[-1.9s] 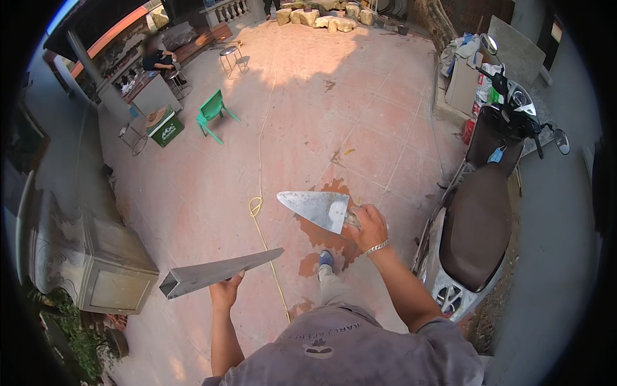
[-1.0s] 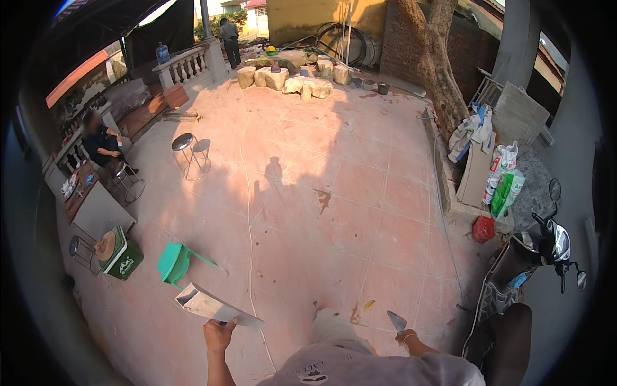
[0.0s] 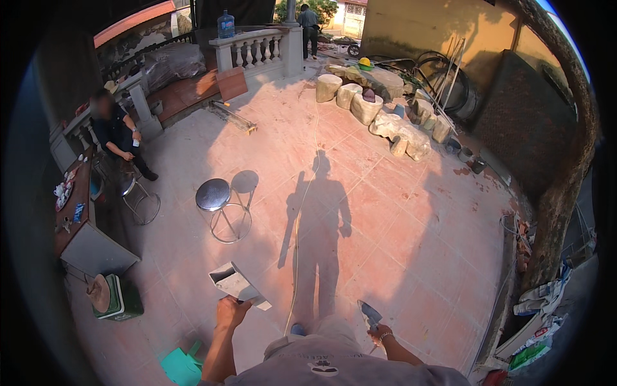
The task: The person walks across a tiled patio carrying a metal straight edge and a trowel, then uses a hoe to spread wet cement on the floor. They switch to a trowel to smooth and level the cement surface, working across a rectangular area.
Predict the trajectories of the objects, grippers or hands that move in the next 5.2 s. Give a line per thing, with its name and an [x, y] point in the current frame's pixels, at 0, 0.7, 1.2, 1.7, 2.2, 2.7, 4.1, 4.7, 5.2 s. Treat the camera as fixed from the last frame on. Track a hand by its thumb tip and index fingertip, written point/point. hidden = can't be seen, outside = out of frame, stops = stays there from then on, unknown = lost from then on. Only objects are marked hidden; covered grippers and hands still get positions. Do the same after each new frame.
aluminium straight edge: [239, 287] [232, 138] [217, 101] [201, 79] [185, 78] [169, 73] [143, 84] [136, 85] [125, 84]
clean shiny wide trowel: [370, 315] [325, 140] [294, 130] [259, 95] [230, 86] [213, 84] [161, 74] [130, 79] [117, 84]
left hand: [252, 302]/[240, 302] [245, 140]/[239, 139] [224, 102]/[221, 103] [207, 80]/[203, 80] [189, 77]/[187, 79] [173, 72]/[171, 74] [148, 80]/[146, 83] [141, 80]/[142, 82] [129, 81]/[128, 84]
right hand: [365, 331]/[373, 331] [324, 150]/[329, 153] [294, 136]/[299, 138] [259, 98]/[262, 101] [231, 86]/[234, 88] [213, 85]/[214, 87] [162, 73]/[165, 74] [133, 78]/[135, 79] [119, 84]/[120, 85]

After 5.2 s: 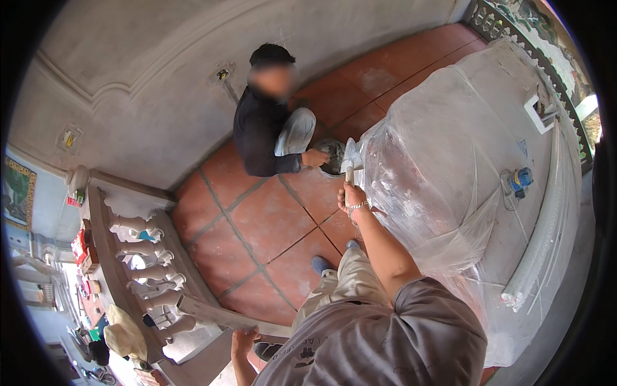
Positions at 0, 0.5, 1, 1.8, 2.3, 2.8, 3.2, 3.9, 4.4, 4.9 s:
aluminium straight edge: [236, 320] [255, 334] [267, 323] [283, 330] [310, 338] [353, 369] outside outside outside outside
clean shiny wide trowel: [351, 160] [345, 141] [335, 126] hidden hidden hidden hidden hidden hidden hidden
mortar-stained trowel with long pale handle: hidden [328, 148] [330, 156] [332, 167] [342, 171] [288, 240] [273, 369] outside outside outside
left hand: [258, 330]/[254, 325] [285, 342]/[283, 344] [302, 327]/[294, 330] [306, 324]/[299, 328] [342, 337]/[338, 337] [368, 363]/[362, 364] outside outside outside outside
right hand: [346, 182]/[345, 188] [340, 152]/[339, 158] [333, 147]/[333, 149] [331, 179]/[336, 182] [357, 186]/[361, 186] [326, 229]/[319, 221] [290, 349]/[279, 347] outside outside outside

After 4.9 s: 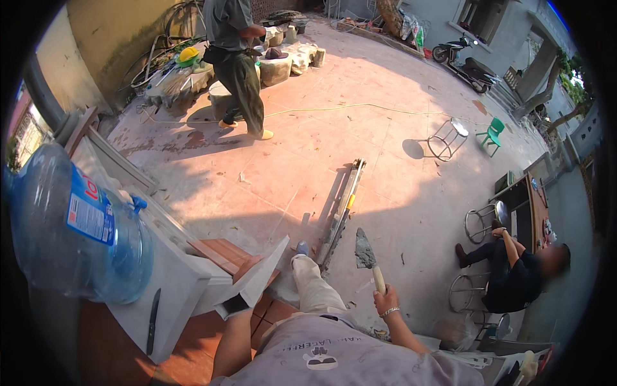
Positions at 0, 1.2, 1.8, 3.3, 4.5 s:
aluminium straight edge: [255, 280] [190, 104] [145, 101] [69, 151] [36, 224]
mortar-stained trowel with long pale handle: [365, 253] [245, 76] [170, 74] [68, 132] [28, 205]
left hand: [267, 272]/[265, 262] [197, 99]/[192, 96] [147, 98]/[142, 98] [69, 150]/[67, 153] [36, 223]/[36, 227]
right hand: [375, 292]/[381, 286] [257, 85]/[261, 85] [183, 73]/[184, 72] [74, 124]/[75, 125] [32, 204]/[33, 204]

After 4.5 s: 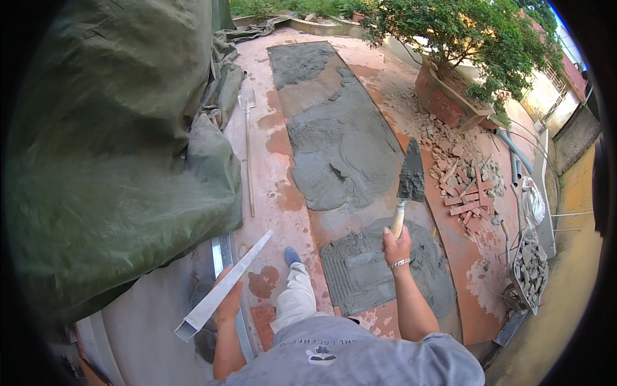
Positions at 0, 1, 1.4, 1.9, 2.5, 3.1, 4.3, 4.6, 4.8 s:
aluminium straight edge: [225, 287] [215, 63] [225, 47] [239, 27] [258, 42] [249, 70] [259, 70] stops
mortar-stained trowel with long pale handle: [411, 178] [325, 42] [317, 39] [317, 34] [315, 55] [313, 94] [306, 95] [294, 111] [271, 125]
left hand: [240, 279]/[231, 268] [224, 61]/[221, 59] [233, 45]/[231, 44] [247, 27]/[245, 27] [259, 41]/[257, 42] [254, 62]/[251, 64] [267, 67]/[266, 68] [270, 70]/[271, 71] [271, 73]/[272, 74]
right hand: [387, 229]/[391, 231] [308, 59]/[315, 60] [300, 50]/[305, 52] [297, 40]/[301, 43] [296, 54]/[299, 56] [298, 92]/[299, 94] [291, 91]/[291, 95] [282, 103]/[280, 106] [268, 119]/[265, 119]

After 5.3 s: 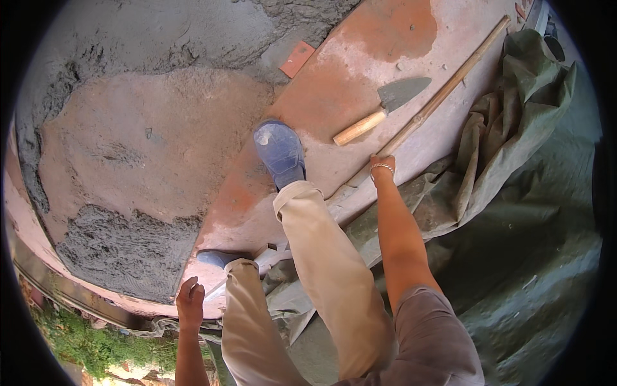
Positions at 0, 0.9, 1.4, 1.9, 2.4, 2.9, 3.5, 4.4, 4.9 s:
long wooden-handled shovel: [405, 133] outside [282, 342] [350, 226] [332, 91] [408, 57] [385, 186] [375, 211] [418, 139]
right hand: [371, 155]/[385, 161] [442, 175]/[457, 136] [399, 262]/[385, 249] [422, 250]/[344, 287] [287, 59]/[302, 78] outside [352, 269]/[363, 257] [367, 312]/[373, 301] [409, 106]/[417, 115]

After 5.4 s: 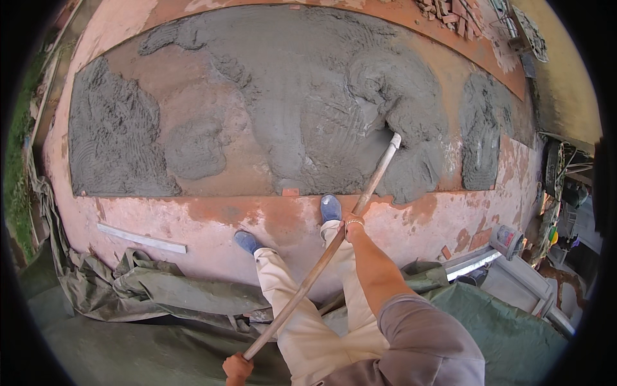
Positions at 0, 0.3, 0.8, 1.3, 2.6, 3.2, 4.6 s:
long wooden-handled shovel: [335, 243] [325, 254] [235, 273] [207, 263] [338, 185] [300, 238] [239, 253]
left hand: [252, 360]/[244, 360] [254, 366]/[249, 365] outside outside [293, 327]/[285, 328] [269, 365]/[266, 364] outside
right hand: [344, 213]/[342, 216] [333, 221]/[332, 227] [227, 257]/[234, 257] [194, 272]/[207, 260] [339, 151]/[339, 156] [303, 208]/[304, 214] [225, 246]/[230, 250]

